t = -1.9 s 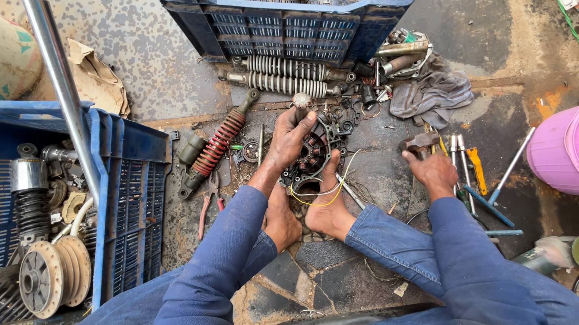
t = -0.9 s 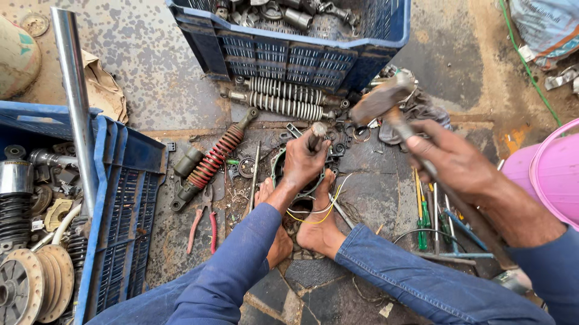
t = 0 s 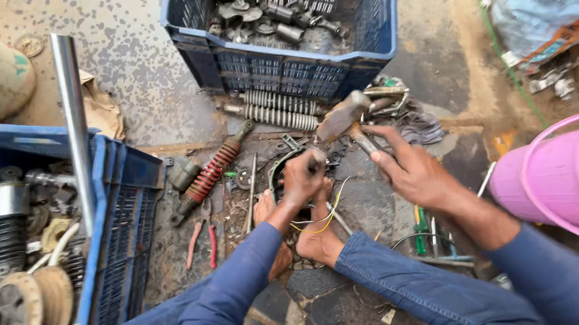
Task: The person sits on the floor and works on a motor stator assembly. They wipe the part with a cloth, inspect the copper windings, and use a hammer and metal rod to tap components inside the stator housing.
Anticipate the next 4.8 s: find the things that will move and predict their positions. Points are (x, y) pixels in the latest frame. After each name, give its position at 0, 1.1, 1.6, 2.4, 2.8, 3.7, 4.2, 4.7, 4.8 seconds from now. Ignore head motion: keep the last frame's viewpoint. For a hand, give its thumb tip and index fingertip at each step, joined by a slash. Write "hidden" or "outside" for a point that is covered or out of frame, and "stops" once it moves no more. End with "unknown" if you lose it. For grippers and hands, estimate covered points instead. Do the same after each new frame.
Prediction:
sledge hammer with metal handle: (378, 158) (433, 205) (432, 205) (428, 208) (426, 214) (426, 218) stops
steel chisel rod: (312, 166) (271, 169) (279, 164) (286, 161) (289, 162) (277, 165) (252, 181) stops
stator housing with copper windings and wires: (297, 179) (306, 183) (305, 187) (309, 188) (310, 189) (301, 185) (304, 184) (307, 180) (306, 179)
left hand: (323, 158)/(319, 158) (293, 173)/(299, 158) (300, 169)/(305, 166) (304, 178)/(316, 165) (307, 174)/(320, 165) (299, 173)/(305, 154) (280, 177)/(271, 171) (277, 177)/(274, 171) (272, 175)/(274, 169)
right hand: (378, 154)/(372, 130) (424, 199)/(418, 179) (420, 196)/(416, 181) (417, 201)/(412, 184) (414, 204)/(410, 187) (414, 209)/(408, 192) stops

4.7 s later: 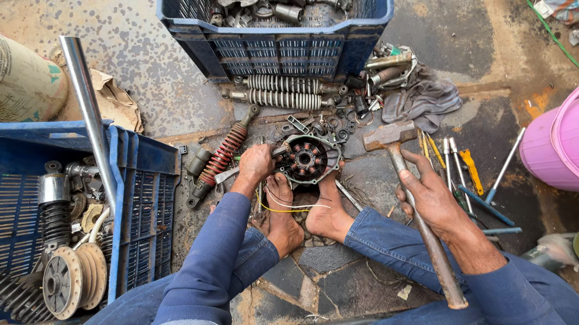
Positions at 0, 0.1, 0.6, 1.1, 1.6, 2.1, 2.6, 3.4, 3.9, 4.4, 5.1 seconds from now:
sledge hammer with metal handle: (407, 181) (407, 179) (407, 178) (404, 180) (407, 179) (411, 177) (425, 179) (418, 179) (413, 179) (371, 187) (529, 245)
steel chisel rod: (252, 163) (252, 163) (247, 160) (245, 152) (248, 157) (266, 134) (330, 167) (332, 166) (326, 155) (318, 148) (322, 145)
stator housing with copper windings and wires: (306, 159) (304, 158) (302, 157) (299, 158) (299, 160) (287, 159) stops
left hand: (275, 158)/(273, 153) (270, 156)/(272, 151) (266, 155)/(274, 146) (265, 149)/(271, 145) (270, 151)/(271, 144) (288, 131)/(292, 120) (354, 173)/(345, 170) (349, 166)/(346, 163) (342, 149)/(338, 153) (334, 141)/(328, 143) (337, 146)/(332, 141)
right hand: (401, 172)/(400, 157) (402, 172)/(400, 156) (402, 170)/(400, 154) (399, 171)/(397, 157) (401, 171)/(399, 157) (406, 169)/(404, 155) (419, 165)/(421, 153) (413, 167)/(415, 155) (408, 173)/(416, 156) (365, 199)/(379, 170) (401, 197)/(402, 180)

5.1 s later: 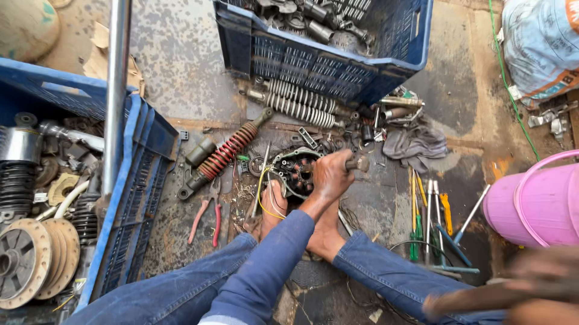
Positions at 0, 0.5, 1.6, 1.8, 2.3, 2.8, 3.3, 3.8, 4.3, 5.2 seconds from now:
sledge hammer with metal handle: (529, 291) (438, 238) (428, 245) (429, 245) (427, 245) (427, 245) (429, 246) (426, 243) (423, 235) (420, 229)
steel chisel rod: (337, 166) (357, 180) (280, 147) (287, 146) (293, 147) (297, 144) (356, 193) (348, 197) (349, 197) (351, 176)
stator housing with copper windings and wires: (300, 172) (300, 172) (315, 171) (305, 177) (306, 181) (311, 181) (313, 173) stops
left hand: (351, 170)/(349, 164) (369, 177)/(366, 171) (294, 156)/(307, 144) (299, 153)/(310, 151) (311, 156)/(322, 159) (311, 154)/(335, 148) (372, 201)/(367, 195) (372, 205)/(356, 198) (367, 202)/(358, 199) (375, 177)/(362, 177)
right hand: (415, 230)/(414, 214) (443, 239)/(424, 232) (441, 245)/(415, 236) (441, 245)/(415, 237) (436, 246)/(412, 239) (437, 247)/(413, 241) (439, 243)/(416, 237) (436, 239)/(414, 235) (432, 232)/(412, 229) (428, 226)/(411, 225)

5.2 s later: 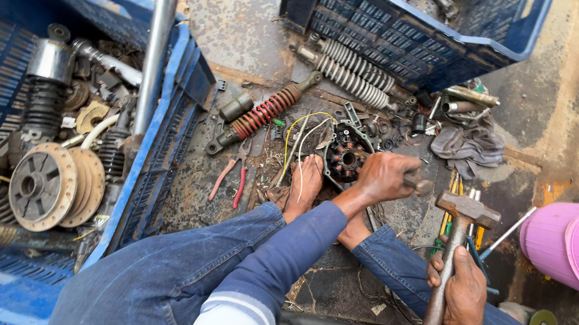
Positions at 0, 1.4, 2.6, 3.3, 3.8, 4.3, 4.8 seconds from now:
sledge hammer with metal handle: (452, 247) (474, 254) (423, 254) (432, 270) stops
steel chisel rod: (394, 173) (390, 170) (385, 177) (389, 189) stops
left hand: (421, 181)/(406, 178) (407, 180)/(413, 171) (405, 186)/(399, 179) (397, 204)/(401, 196) stops
right hand: (464, 248)/(441, 240) (468, 262)/(464, 248) (419, 254)/(405, 262) (437, 275)/(416, 271) (441, 274)/(420, 270) stops

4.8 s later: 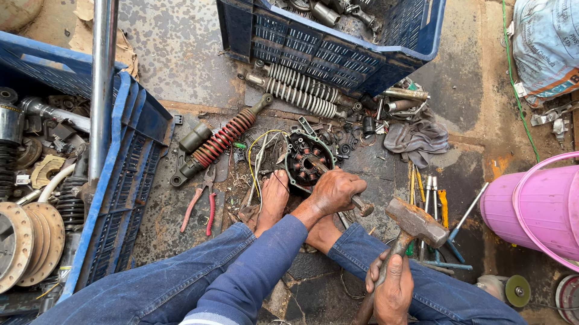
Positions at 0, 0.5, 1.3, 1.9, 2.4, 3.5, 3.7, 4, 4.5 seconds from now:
sledge hammer with metal handle: (395, 254) (393, 254) (401, 244) (382, 230) (386, 228) (405, 246) (405, 244) (401, 242) (400, 240)
steel chisel rod: (343, 186) (343, 185) (344, 174) (342, 169) (340, 168) (350, 182) (346, 176) (343, 173) (342, 172)
left hand: (353, 199)/(353, 192) (352, 198)/(352, 189) (362, 179)/(355, 175) (359, 169)/(352, 168) (356, 171)/(351, 166) (366, 187)/(365, 183) (360, 181)/(360, 177) (356, 180)/(357, 174) (356, 180)/(355, 174)
right hand: (401, 256)/(382, 258) (399, 256)/(380, 257) (397, 246)/(384, 246) (378, 228)/(369, 237) (389, 231)/(375, 233) (410, 246)/(390, 251) (408, 244)/(389, 249) (407, 241)/(387, 247) (404, 240)/(384, 247)

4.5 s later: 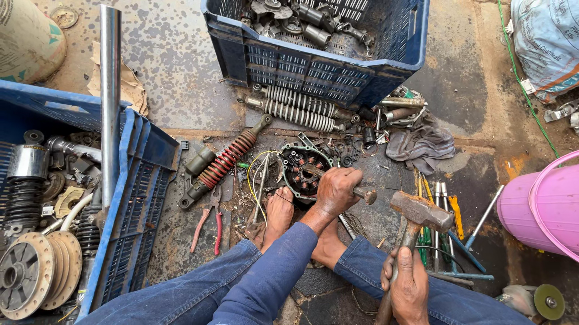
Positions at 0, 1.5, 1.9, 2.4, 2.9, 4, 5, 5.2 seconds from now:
sledge hammer with metal handle: (405, 247) (427, 239) (427, 243) (431, 246) (425, 245) (427, 243) (421, 245) (422, 244)
steel chisel rod: (340, 182) (337, 176) (345, 201) (268, 163) (256, 179) (318, 174) (334, 213) (334, 214)
stator housing with copper windings and wires: (306, 172) (306, 172) (306, 172) (309, 176) (303, 184) (307, 187) stops
left hand: (355, 189)/(353, 183) (352, 182)/(350, 177) (360, 204)/(352, 201) (302, 150)/(283, 137) (291, 174)/(276, 165) (343, 166)/(322, 177) (360, 231)/(353, 227) (352, 235)/(355, 229)
right hand: (408, 247)/(390, 255) (429, 242)/(410, 248) (429, 245)/(409, 251) (434, 248)/(411, 253) (429, 247)/(407, 253) (432, 247)/(410, 252) (425, 246)/(406, 253) (425, 246)/(406, 252)

